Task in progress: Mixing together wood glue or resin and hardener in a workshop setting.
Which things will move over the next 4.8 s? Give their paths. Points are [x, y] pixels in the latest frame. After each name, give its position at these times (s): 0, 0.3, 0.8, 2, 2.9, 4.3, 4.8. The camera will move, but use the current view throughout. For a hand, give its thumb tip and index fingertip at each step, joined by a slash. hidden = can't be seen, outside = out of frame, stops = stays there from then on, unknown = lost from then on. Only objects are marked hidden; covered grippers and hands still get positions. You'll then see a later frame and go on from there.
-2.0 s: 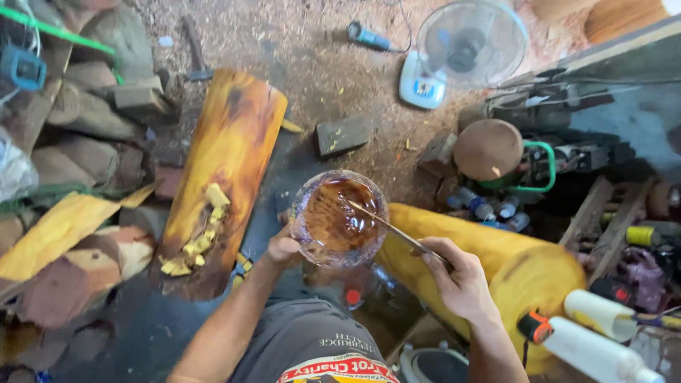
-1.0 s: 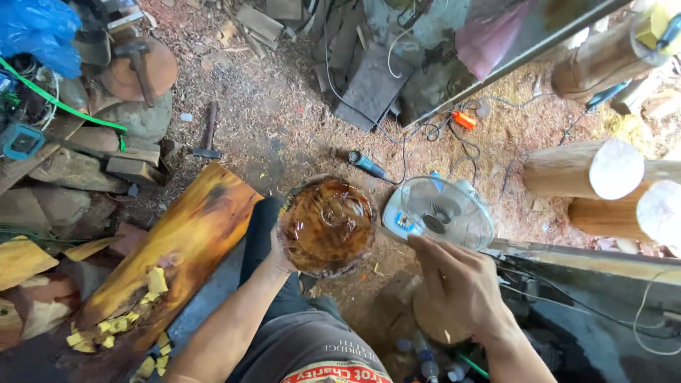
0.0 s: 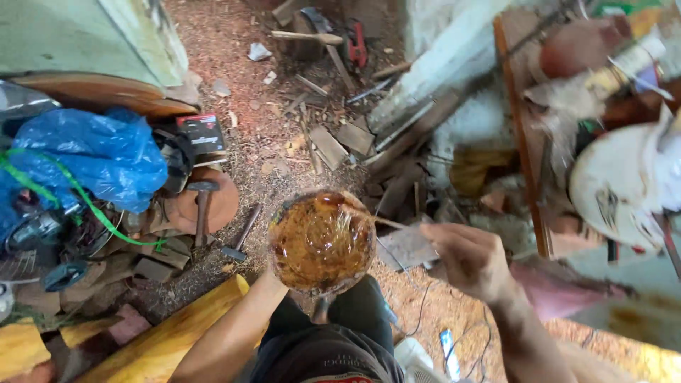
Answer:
resin-stained round mixing bowl: [322, 242] [312, 158] [311, 1] outside outside outside outside
wooden stirring stick: [383, 221] [341, 155] outside outside outside outside outside
left hand: [281, 224]/[315, 213] [273, 173]/[299, 160] [276, 39]/[300, 29] outside outside outside outside
right hand: [434, 259]/[427, 239] [392, 165]/[371, 145] outside outside outside outside outside

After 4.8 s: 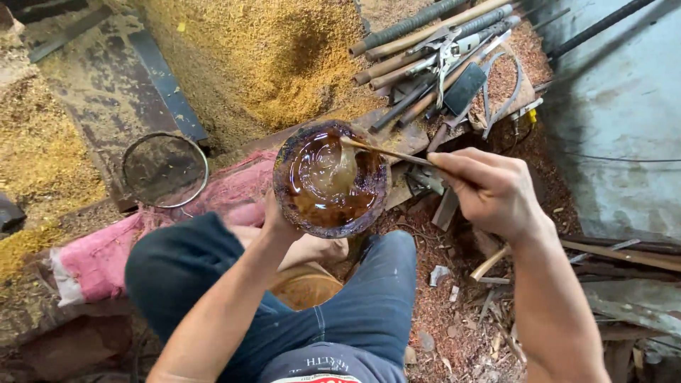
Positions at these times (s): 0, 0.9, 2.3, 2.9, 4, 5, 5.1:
resin-stained round mixing bowl: [331, 179] [319, 165] [350, 154] stops
wooden stirring stick: [394, 154] [340, 153] [379, 162] [388, 155] [371, 159] [390, 169] [394, 162]
left hand: [289, 174]/[305, 169] [282, 171]/[293, 166] [324, 144]/[334, 148] [255, 70]/[252, 67] [307, 181]/[312, 173] [304, 177]/[309, 168] [304, 177]/[309, 168]
right hand: [444, 178]/[436, 165] [379, 181]/[368, 168] [399, 175]/[396, 166] [397, 170]/[396, 163] [395, 168]/[392, 159] [404, 179]/[401, 169] [410, 182]/[408, 173]

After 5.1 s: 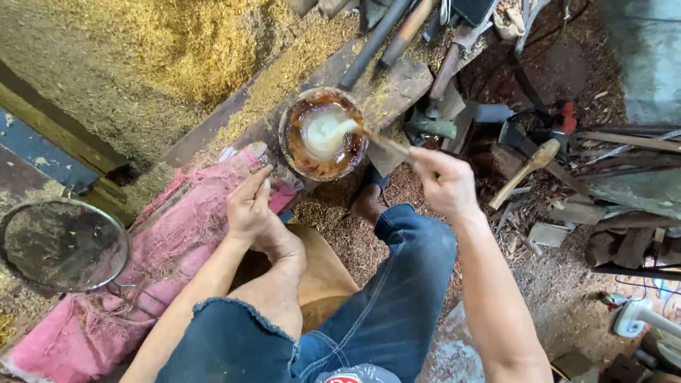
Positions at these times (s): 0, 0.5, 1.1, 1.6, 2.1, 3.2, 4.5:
wooden stirring stick: [385, 143] [360, 176] [347, 163] [364, 165] [364, 145] [348, 159] [345, 137]
right hand: [412, 171]/[407, 158] [393, 187]/[388, 176] [375, 179]/[369, 166] [385, 190]/[383, 179] [378, 168]/[375, 157] [381, 172]/[378, 164] [382, 160]/[368, 143]

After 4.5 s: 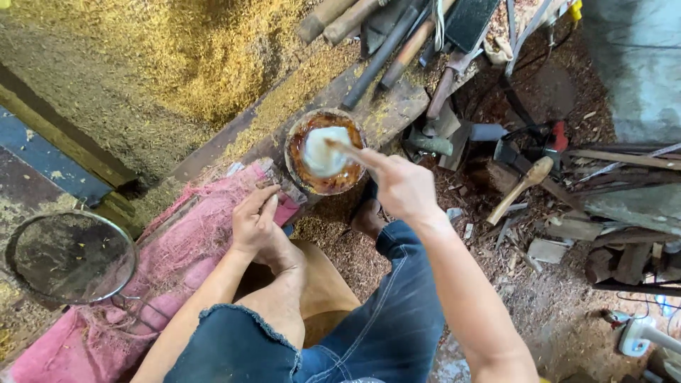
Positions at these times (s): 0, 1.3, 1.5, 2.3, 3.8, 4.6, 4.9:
wooden stirring stick: [349, 151] [340, 178] [368, 174] [367, 185] [363, 186] [359, 198] [368, 152]
right hand: [384, 173]/[370, 157] [372, 201]/[360, 180] [393, 198]/[379, 176] [392, 201]/[371, 180] [398, 198]/[384, 180] [388, 210]/[375, 194] [395, 176]/[377, 157]

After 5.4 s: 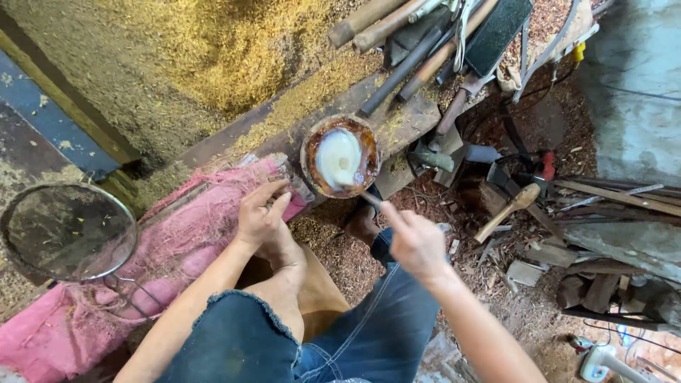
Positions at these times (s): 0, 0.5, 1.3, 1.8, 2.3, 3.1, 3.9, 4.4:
wooden stirring stick: [369, 197] [355, 186] [361, 168] [362, 156] [355, 155] [363, 172] [356, 155] [401, 169]
right hand: [398, 216]/[383, 194] [381, 210]/[372, 188] [388, 198]/[383, 179] [393, 188]/[380, 167] [388, 184]/[376, 165] [402, 191]/[385, 172] [400, 174]/[386, 161] [419, 183]/[408, 169]

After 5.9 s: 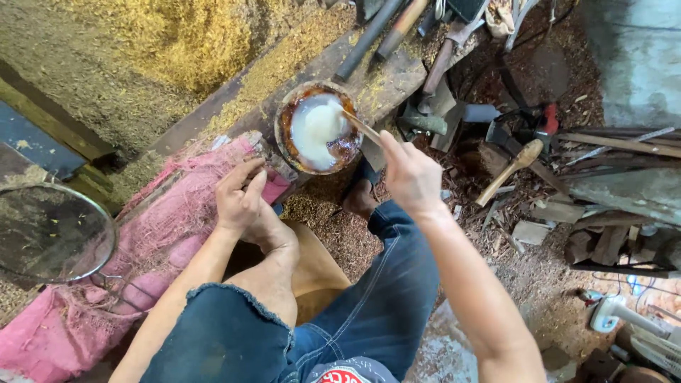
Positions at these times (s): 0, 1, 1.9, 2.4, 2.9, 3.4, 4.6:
wooden stirring stick: [364, 128] [337, 168] [357, 131] [362, 165] [333, 133] [353, 128] [378, 115]
right hand: [386, 157]/[382, 138] [380, 181]/[365, 161] [385, 166]/[374, 146] [380, 183]/[373, 167] [375, 149]/[367, 134] [377, 152]/[367, 141] [422, 103]/[408, 100]

